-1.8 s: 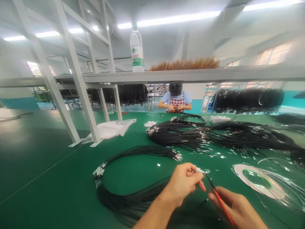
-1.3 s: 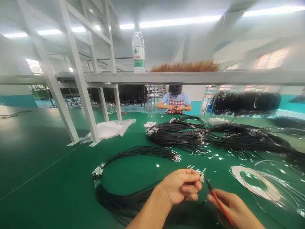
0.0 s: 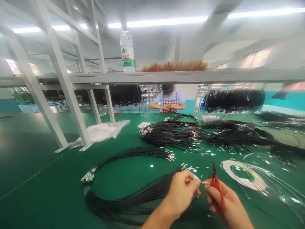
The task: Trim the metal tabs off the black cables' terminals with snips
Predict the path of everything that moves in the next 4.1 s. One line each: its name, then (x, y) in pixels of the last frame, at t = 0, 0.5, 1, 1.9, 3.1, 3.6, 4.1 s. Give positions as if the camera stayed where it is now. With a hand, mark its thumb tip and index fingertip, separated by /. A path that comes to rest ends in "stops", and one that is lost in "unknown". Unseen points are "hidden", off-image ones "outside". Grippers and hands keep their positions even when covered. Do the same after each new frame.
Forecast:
red-handled snips: (216, 183) (202, 192) (201, 191) (203, 192) (218, 183) (215, 185) (221, 180)
black cable with metal terminals: (202, 183) (189, 169) (191, 169) (190, 169) (203, 182) (201, 183) (193, 172)
left hand: (202, 182)/(200, 187) (190, 165)/(187, 171) (192, 169)/(189, 172) (192, 169)/(187, 174) (198, 182)/(202, 190) (198, 182)/(201, 188) (193, 173)/(193, 174)
right hand: (204, 181)/(205, 185) (192, 188)/(200, 204) (192, 189)/(202, 205) (195, 188)/(206, 203) (204, 180)/(205, 186) (203, 181)/(205, 187) (210, 180)/(213, 188)

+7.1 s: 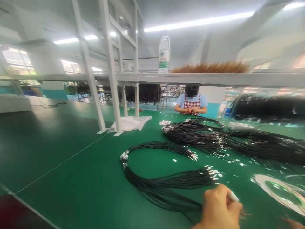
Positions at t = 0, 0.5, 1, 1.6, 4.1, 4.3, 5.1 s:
red-handled snips: hidden hidden (238, 187) (254, 171) (230, 181) (231, 182) (247, 174)
black cable with metal terminals: hidden hidden hidden (225, 166) (220, 163) (221, 163) (227, 173)
left hand: (238, 208)/(239, 206) (154, 177)/(158, 178) (160, 164)/(163, 161) (221, 162)/(224, 170) (221, 164)/(223, 171) (220, 164)/(222, 171) (226, 174)/(229, 179)

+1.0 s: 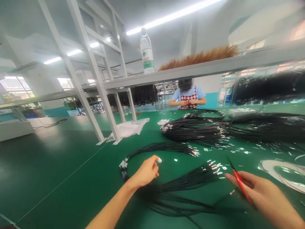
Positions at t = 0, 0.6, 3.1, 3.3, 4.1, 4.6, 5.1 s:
red-handled snips: (240, 181) (254, 162) (231, 176) (233, 176) (248, 166) (247, 168) (251, 167)
black cable with metal terminals: hidden (223, 160) (218, 158) (219, 158) (227, 167) (229, 168) (224, 168)
left hand: (158, 168)/(162, 164) (218, 157)/(222, 165) (219, 159)/(222, 166) (218, 159)/(221, 166) (226, 169)/(229, 174) (224, 169)/(228, 179) (220, 168)/(224, 175)
right hand: (226, 173)/(235, 186) (240, 156)/(231, 159) (217, 174)/(227, 187) (218, 175)/(230, 189) (233, 163)/(233, 167) (231, 166)/(232, 171) (242, 160)/(237, 169)

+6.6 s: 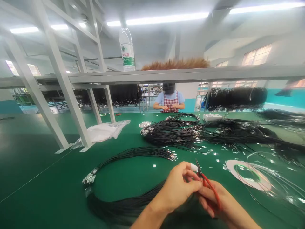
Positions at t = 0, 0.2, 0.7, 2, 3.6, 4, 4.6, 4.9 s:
red-handled snips: (206, 182) (205, 179) (206, 180) hidden hidden hidden hidden (224, 184)
black cable with metal terminals: (201, 183) (197, 182) (197, 183) (201, 189) hidden hidden hidden hidden
black cable with metal terminals: hidden hidden hidden hidden hidden (129, 166) (121, 197) (128, 179)
left hand: (202, 185)/(199, 172) (199, 180)/(193, 168) (200, 181)/(194, 167) (197, 188)/(196, 176) (140, 201)/(146, 192) (127, 169)/(129, 162) (115, 203)/(126, 197) (132, 179)/(134, 178)
right hand: (194, 183)/(201, 200) (196, 180)/(202, 196) (196, 182)/(199, 193) unknown

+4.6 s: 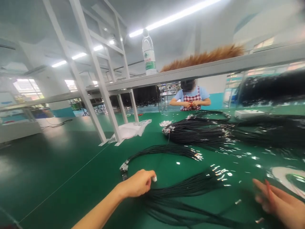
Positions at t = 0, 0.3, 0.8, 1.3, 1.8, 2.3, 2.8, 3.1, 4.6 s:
red-handled snips: hidden (268, 190) (285, 183) (272, 187) (278, 184) (266, 186) (256, 185) (243, 191) (256, 186)
black cable with metal terminals: (151, 183) (156, 168) (235, 168) (243, 184) (239, 181) (240, 186) (229, 171) (225, 167) (233, 172)
left hand: (147, 187)/(155, 184) (160, 169)/(162, 169) (235, 170)/(240, 177) (244, 186)/(242, 192) (240, 186)/(240, 189) (239, 184)/(240, 195) (232, 175)/(229, 176) (227, 168)/(225, 171) (240, 174)/(231, 177)

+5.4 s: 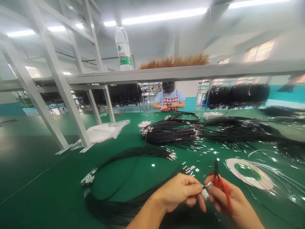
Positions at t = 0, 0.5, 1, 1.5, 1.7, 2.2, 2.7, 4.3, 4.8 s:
red-handled snips: (219, 182) (218, 181) (224, 177) (200, 167) (190, 171) (192, 174) (204, 181) hidden hidden
black cable with metal terminals: (204, 187) (201, 181) (196, 177) (190, 173) (182, 169) (183, 172) (185, 174) (186, 181) hidden
left hand: (208, 188)/(205, 200) (199, 183)/(202, 191) (197, 181)/(199, 179) (189, 175)/(189, 168) (182, 171)/(180, 158) (180, 170)/(180, 161) (182, 172)/(184, 165) (182, 167)/(185, 164) (141, 185)/(145, 184)
right hand: (206, 181)/(205, 187) (207, 178)/(206, 184) (216, 176)/(216, 179) (189, 166)/(191, 177) (180, 171)/(184, 182) (182, 173)/(182, 180) (201, 185)/(206, 184) unknown

